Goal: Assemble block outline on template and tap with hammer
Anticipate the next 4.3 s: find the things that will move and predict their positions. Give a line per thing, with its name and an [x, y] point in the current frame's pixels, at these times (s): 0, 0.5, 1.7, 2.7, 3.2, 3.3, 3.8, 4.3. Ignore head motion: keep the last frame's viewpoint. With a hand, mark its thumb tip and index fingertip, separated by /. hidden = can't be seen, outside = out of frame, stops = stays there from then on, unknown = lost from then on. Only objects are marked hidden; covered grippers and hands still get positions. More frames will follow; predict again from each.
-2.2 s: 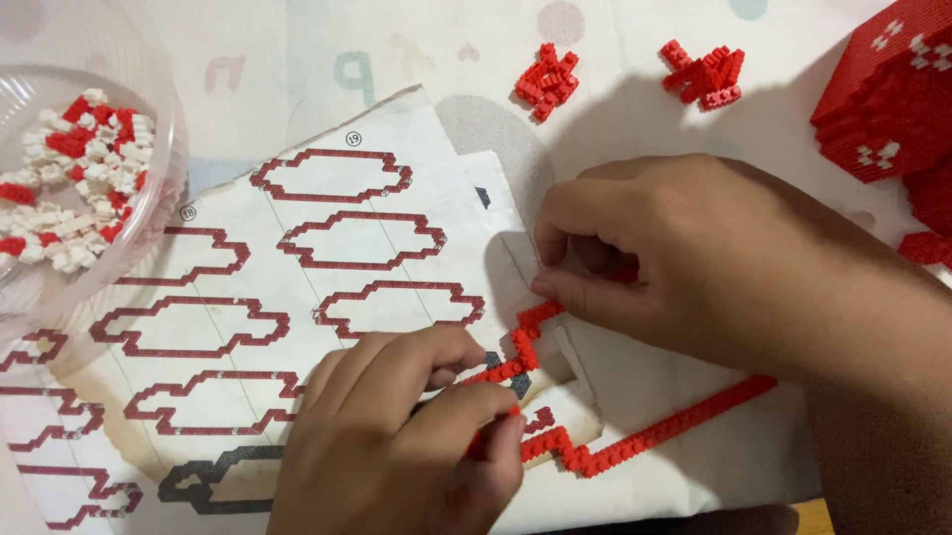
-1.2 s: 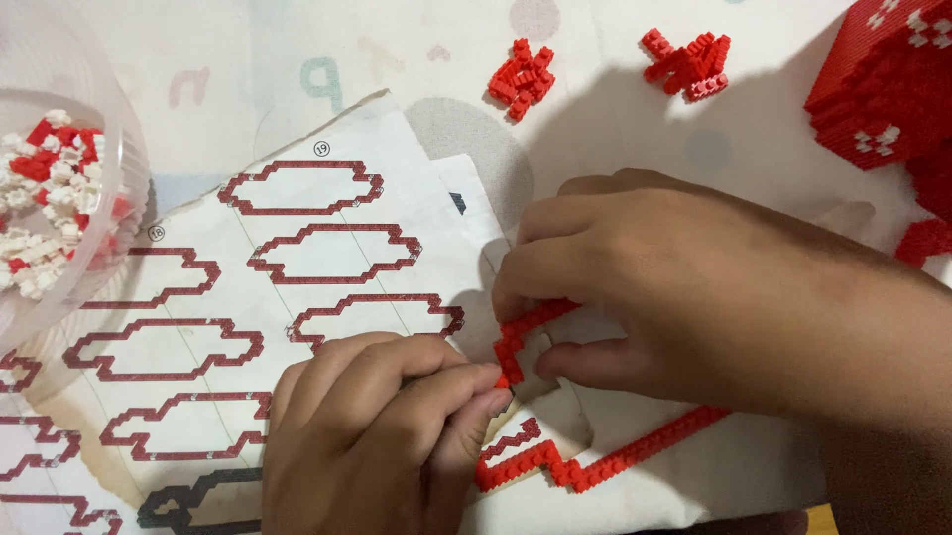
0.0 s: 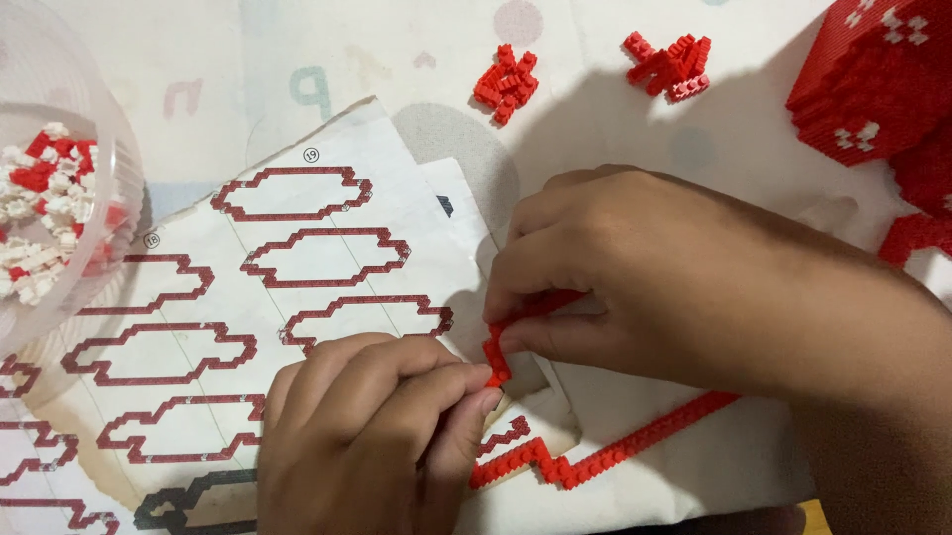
red block outline: [604, 376] [603, 376] [576, 374] [573, 373] [638, 411] [672, 420] [748, 428] [742, 435]
left hand: [482, 382]/[481, 378] [477, 384]/[473, 384] [462, 412]/[447, 366] [514, 479]/[451, 396] [490, 444]/[459, 417] [512, 465]/[477, 428] outside/[563, 432] outside/[562, 424]
right hand: [511, 339]/[509, 338] [502, 342]/[509, 344] [472, 339]/[480, 345] [469, 341]/[477, 347] [534, 360]/[532, 352] [562, 365]/[554, 353] [653, 367]/[645, 351] [658, 354]/[649, 335]

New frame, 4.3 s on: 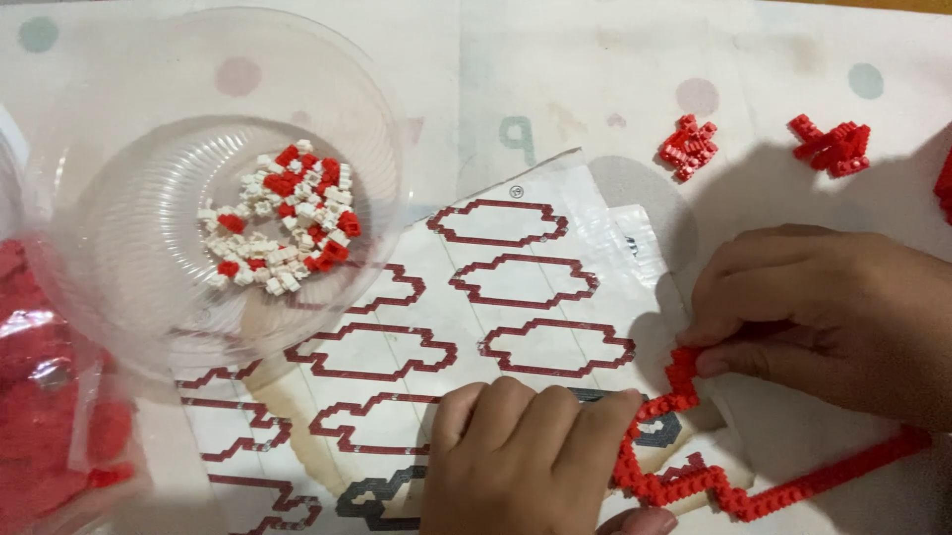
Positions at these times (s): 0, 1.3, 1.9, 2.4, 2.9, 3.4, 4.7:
red block outline: [781, 416] [800, 392] [804, 397] [806, 399] [791, 393] [784, 398] [805, 411]
thin red brick: [805, 128] [814, 115] [671, 306] [656, 294] [614, 361] [686, 377] [704, 381]
left hand: [677, 517]/[623, 398] [669, 483]/[630, 389] [674, 467]/[630, 386] [704, 472]/[634, 375] [594, 381]/[593, 347] [637, 386]/[650, 380] [625, 390]/[657, 393]
right hand: [699, 357]/[691, 342] [828, 125]/[810, 125] [675, 317]/[664, 295] [667, 303]/[667, 287] [724, 394]/[672, 319] [679, 379]/[657, 342] [679, 407]/[664, 379]

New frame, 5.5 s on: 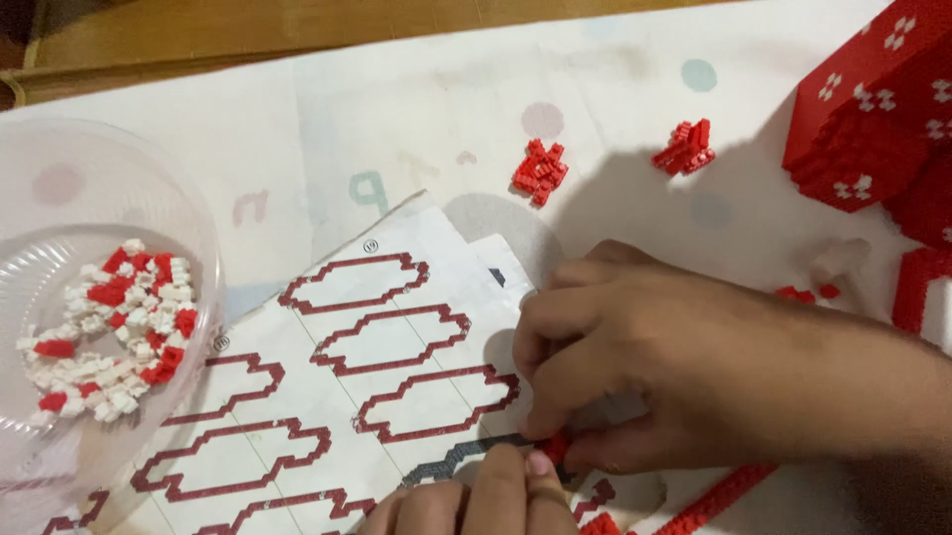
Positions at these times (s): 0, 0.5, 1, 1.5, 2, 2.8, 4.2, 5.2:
red block outline: [677, 443] [660, 439] [658, 416] [650, 422] [625, 430] [643, 434] [663, 409] [648, 403]
thin red brick: [552, 447] [528, 449] hidden hidden hidden hidden hidden hidden
left hand: [527, 451]/[530, 481] [502, 458]/[512, 449] [476, 465]/[485, 504] [446, 452]/[472, 517] [494, 448]/[499, 450] [478, 415]/[486, 481] [533, 452]/[525, 431] [520, 443]/[508, 414]
right hand: [553, 470]/[544, 450] [545, 457]/[514, 434] [506, 446]/[570, 452] [516, 450]/[575, 461] [554, 418]/[560, 415] [554, 445]/[585, 446] outside [934, 441]/[946, 425]

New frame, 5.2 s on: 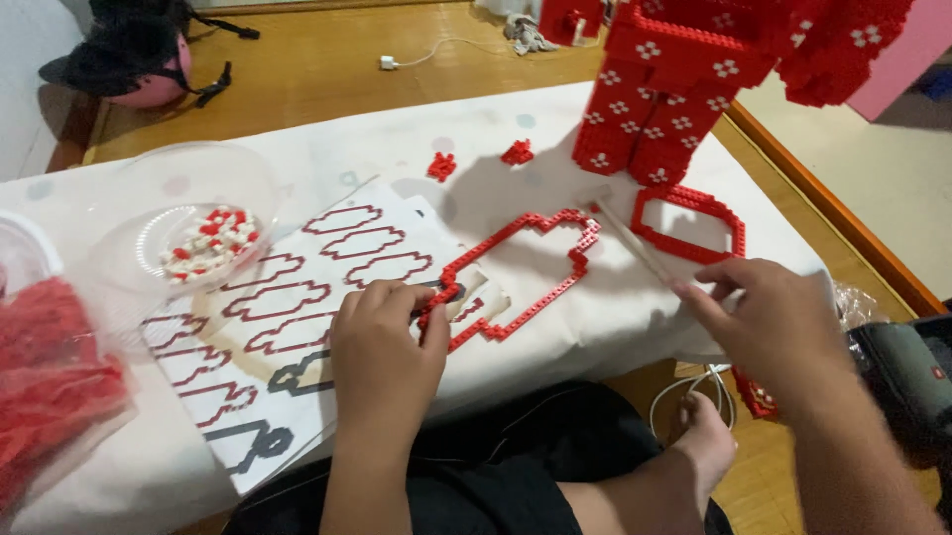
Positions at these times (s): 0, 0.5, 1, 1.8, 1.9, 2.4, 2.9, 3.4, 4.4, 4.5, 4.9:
red block outline: [510, 276] [502, 281] [505, 282] [512, 286] [509, 287] [513, 286] [512, 290] [513, 287] [524, 291] [524, 289] [517, 281]
small white hammer: [632, 242] [625, 240] [606, 234] [500, 309] [553, 276] [530, 290] [572, 262] [522, 316] [549, 170] [543, 197] [491, 178]
left hand: [440, 308]/[433, 296] [430, 311]/[428, 301] [430, 311]/[428, 313] [439, 318]/[430, 320] [430, 313]/[432, 315] [439, 314]/[432, 297] [432, 314]/[437, 317] [428, 319]/[438, 323] [465, 330]/[447, 310] [463, 324]/[449, 310] [447, 323]/[444, 304]
right hand: [676, 287]/[694, 287] [639, 271]/[651, 289] [625, 297]/[616, 296] [537, 364]/[545, 359] [584, 343]/[576, 326] [567, 346]/[563, 350] [604, 343]/[592, 329] [559, 374]/[563, 359] [605, 183]/[598, 212] [589, 186]/[578, 207] [519, 224]/[496, 210]

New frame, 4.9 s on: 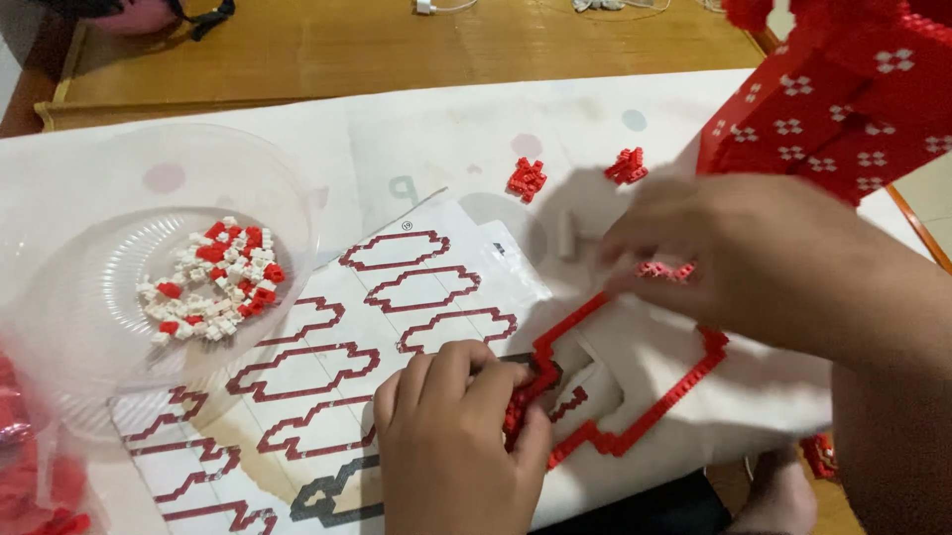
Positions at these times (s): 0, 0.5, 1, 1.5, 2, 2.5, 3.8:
red block outline: [625, 364] [610, 352] [596, 344] [602, 330] [617, 328] [619, 320] [611, 328]
left hand: [526, 404]/[524, 379] [519, 396]/[507, 384] [518, 389]/[500, 385] [548, 376]/[507, 347] [474, 384]/[514, 359] [493, 341]/[518, 358] [509, 348]/[510, 346]
right hand: [628, 284]/[596, 257] [556, 363]/[544, 366] [539, 369]/[537, 354] [549, 327]/[554, 324] [548, 358]/[555, 327] [578, 245]/[576, 251] [559, 328]/[557, 328]

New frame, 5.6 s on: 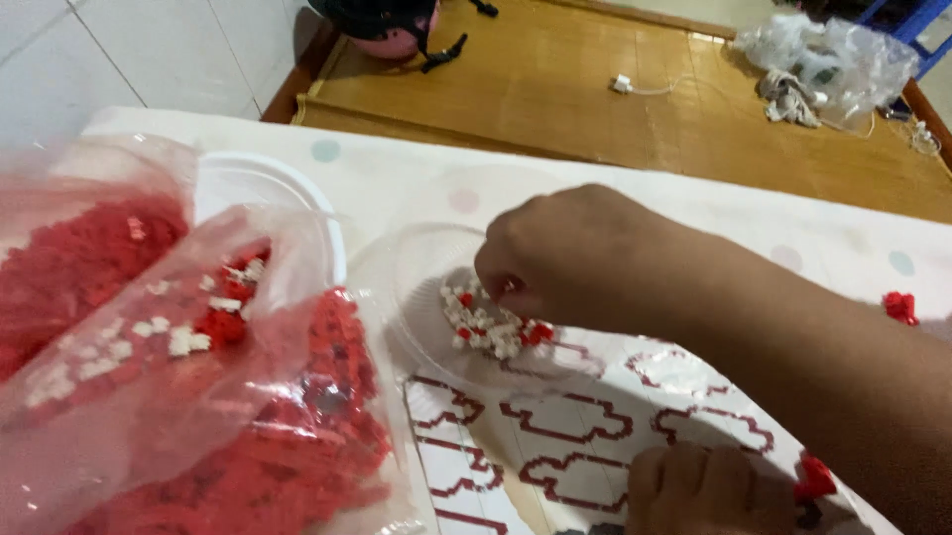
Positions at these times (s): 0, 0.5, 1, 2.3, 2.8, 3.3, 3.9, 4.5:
red block outline: hidden hidden [852, 477] [881, 463] [870, 462] [863, 464] [851, 468] [851, 469]
small red brick: hidden [482, 315] hidden [748, 399] [708, 437] [751, 440] [730, 450] [721, 440]
right hand: [508, 299]/[520, 310] [496, 333]/[487, 332] [761, 407]/[763, 411] [754, 406]/[756, 395] [782, 439]/[765, 416] [769, 456]/[777, 453] [768, 452]/[778, 454] [777, 448]/[796, 453]

